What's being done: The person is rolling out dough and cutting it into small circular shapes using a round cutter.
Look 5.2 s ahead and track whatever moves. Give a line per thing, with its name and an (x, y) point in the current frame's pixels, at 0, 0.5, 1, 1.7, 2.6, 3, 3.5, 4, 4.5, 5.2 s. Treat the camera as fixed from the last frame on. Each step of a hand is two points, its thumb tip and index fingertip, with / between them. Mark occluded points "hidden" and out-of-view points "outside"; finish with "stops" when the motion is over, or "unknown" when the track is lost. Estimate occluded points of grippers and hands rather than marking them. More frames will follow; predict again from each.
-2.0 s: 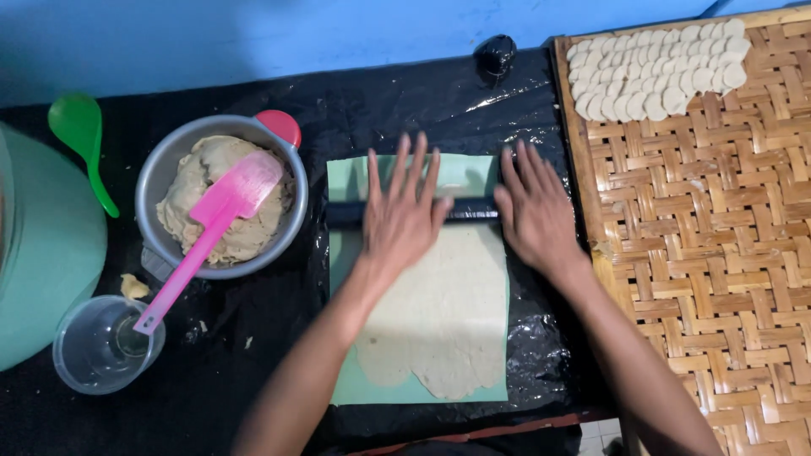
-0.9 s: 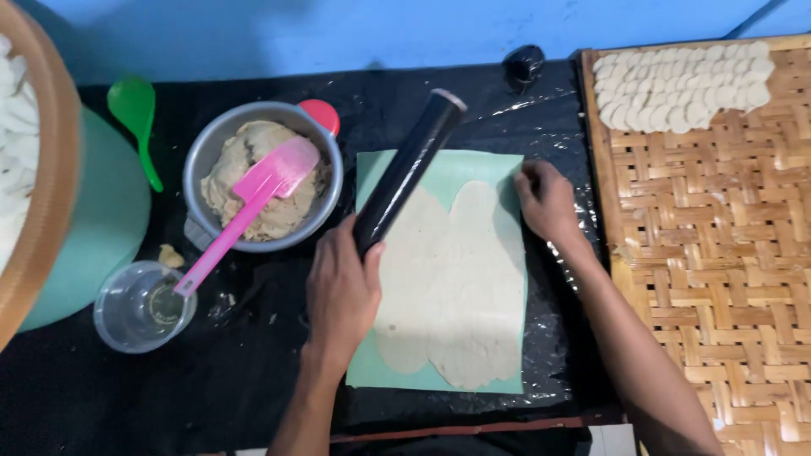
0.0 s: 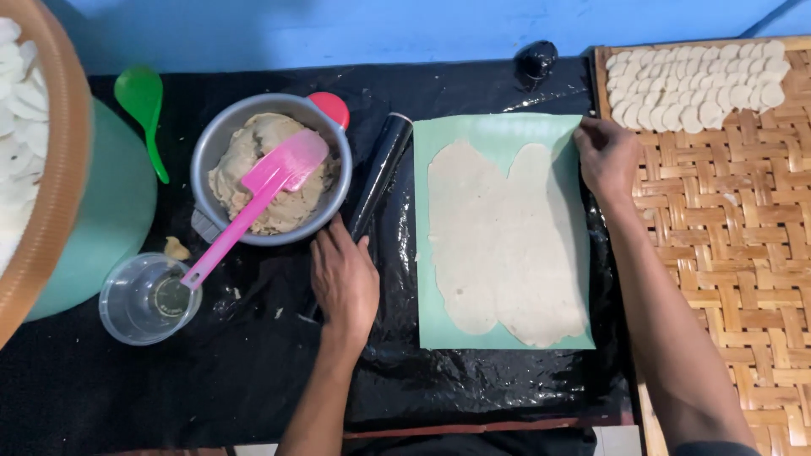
green sheet with rolled dough: (503, 232) (500, 239) (509, 268) (467, 240) stops
small black round cutter: (536, 60) (536, 60) (548, 74) (444, 203) (466, 192) (462, 188) (468, 178) (440, 221) (439, 219) (464, 209)
left hand: (364, 237)/(333, 209) (435, 171)/(409, 139) (426, 152)/(426, 158) (427, 149)/(415, 162) (431, 149)/(418, 162) (432, 149)/(420, 163) (429, 153)/(420, 155) (425, 144)/(418, 148) stops
right hand: (578, 132)/(585, 123) (548, 97)/(560, 61) (529, 96)/(557, 58) (441, 218)/(461, 194) (455, 207)/(477, 187) (452, 199)/(481, 186) (463, 184)/(491, 173) (432, 239)/(453, 213) (429, 236)/(453, 214) (453, 219)/(484, 209)

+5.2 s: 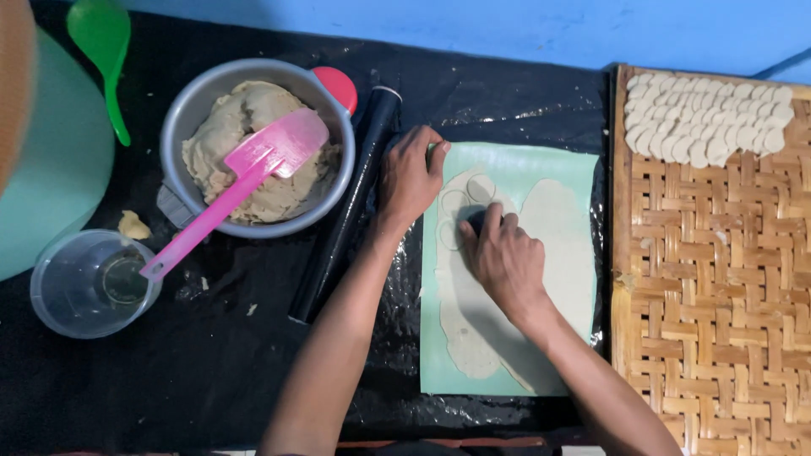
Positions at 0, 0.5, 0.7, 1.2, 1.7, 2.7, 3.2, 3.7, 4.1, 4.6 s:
green sheet with rolled dough: (509, 269) (509, 269) (509, 269) (509, 269) (525, 288) (517, 229) (535, 237) (539, 252) stops
small black round cutter: (479, 222) (513, 210) (510, 206) (498, 208) (538, 156) (458, 224) (462, 225) (510, 223) (491, 219) (494, 219)
right hand: (460, 227)/(493, 222) (492, 220)/(517, 209) (494, 215)/(524, 194) (478, 218)/(511, 203) (531, 154)/(558, 152) (439, 237)/(469, 218) (448, 233)/(479, 219) (492, 226)/(523, 210) (473, 224)/(506, 222) (482, 222)/(512, 212)

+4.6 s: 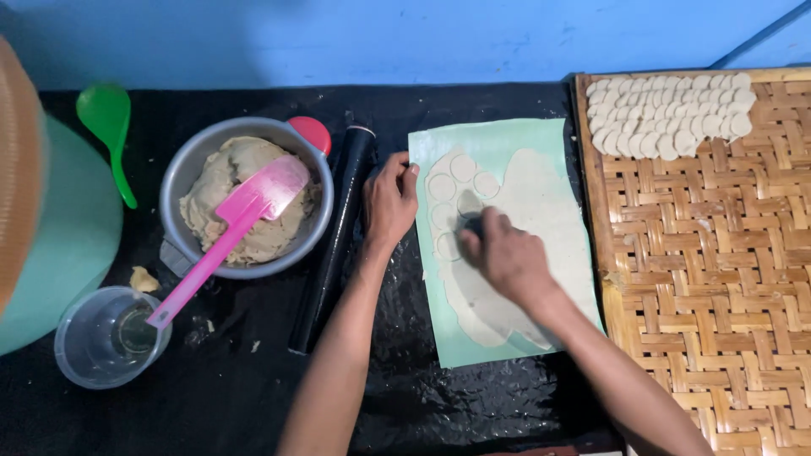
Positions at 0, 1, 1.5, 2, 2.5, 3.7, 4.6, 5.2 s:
green sheet with rolled dough: (504, 241) (504, 241) (504, 241) (504, 241) (504, 241) (504, 241) (478, 245) (487, 253)
small black round cutter: (474, 228) (488, 211) (522, 212) (501, 199) (534, 190) (553, 179) (435, 281) (475, 270)
left hand: (415, 167)/(412, 160) (408, 167)/(406, 164) (402, 173)/(404, 156) (400, 171)/(403, 168) (401, 172)/(404, 169) (404, 178)/(408, 154) stops
right hand: (463, 233)/(490, 219) (472, 221)/(501, 206) (512, 218)/(540, 198) (490, 199)/(520, 196) (515, 198)/(534, 197) (537, 180)/(562, 178) (420, 292)/(454, 279) (457, 280)/(486, 261)

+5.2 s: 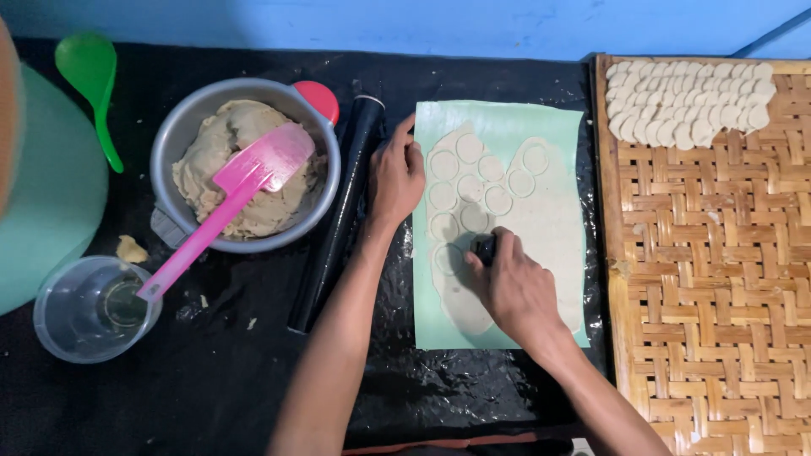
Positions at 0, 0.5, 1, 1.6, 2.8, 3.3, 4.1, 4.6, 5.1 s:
green sheet with rolled dough: (499, 225) (499, 225) (499, 225) (499, 225) (499, 225) (499, 225) (499, 225) (497, 232) (493, 191)
small black round cutter: (485, 247) (468, 240) (505, 240) (498, 229) (524, 213) (557, 199) (563, 220) (503, 374) (468, 270)
right hand: (466, 256)/(496, 238) (462, 242)/(493, 238) (485, 249)/(510, 243) (486, 235)/(518, 217) (515, 215)/(545, 215) (540, 201)/(574, 201) (544, 219)/(574, 219) (491, 388)/(511, 357) (456, 282)/(479, 262)

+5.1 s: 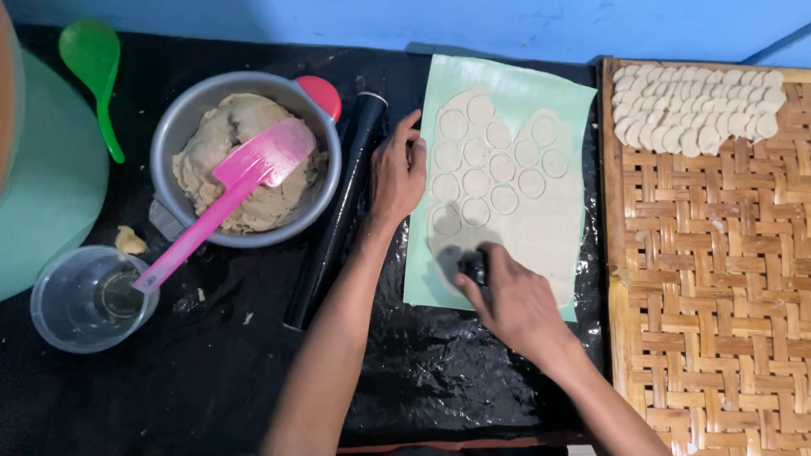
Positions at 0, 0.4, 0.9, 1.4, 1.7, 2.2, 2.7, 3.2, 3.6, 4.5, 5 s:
small black round cutter: (474, 266) (444, 244) (447, 241) (462, 274) (460, 273) (487, 245) (472, 244) (523, 229) (508, 228) (506, 229) (544, 220)
right hand: (461, 278)/(484, 258) (427, 253)/(457, 236) (439, 246)/(468, 232) (448, 280)/(479, 263) (450, 285)/(476, 263) (474, 255)/(501, 233) (462, 251)/(492, 235) (503, 236)/(530, 225) (494, 236)/(521, 219) (492, 234)/(519, 227) (532, 225)/(561, 212)

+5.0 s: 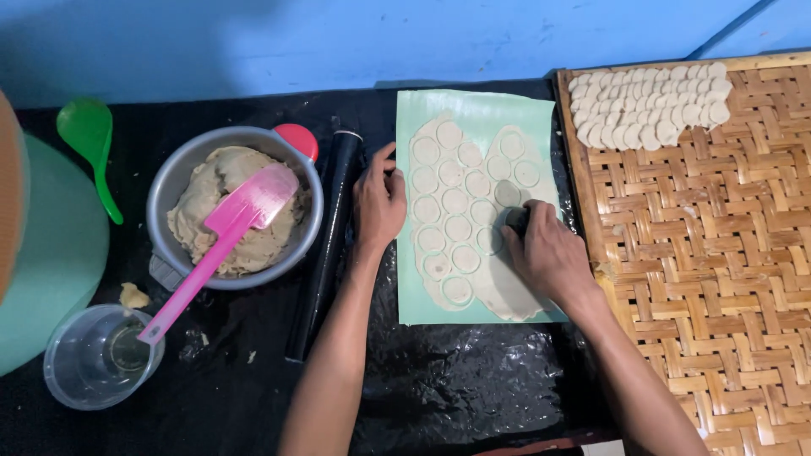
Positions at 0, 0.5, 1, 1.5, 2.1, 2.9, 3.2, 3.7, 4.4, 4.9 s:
green sheet with rolled dough: (480, 209) (480, 209) (480, 209) (480, 209) (480, 209) (478, 209) (473, 182) stops
small black round cutter: (517, 220) (507, 224) (507, 221) (540, 202) (532, 203) (463, 346) (434, 305) (473, 253) (463, 248) (493, 238)
right hand: (506, 227)/(532, 211) (499, 223)/(522, 211) (500, 223)/(526, 219) (523, 207)/(553, 201) (521, 202)/(551, 202) (450, 366)/(471, 335) (426, 318)/(444, 292) (462, 266)/(485, 241) (455, 256)/(480, 245) (479, 245)/(502, 237)

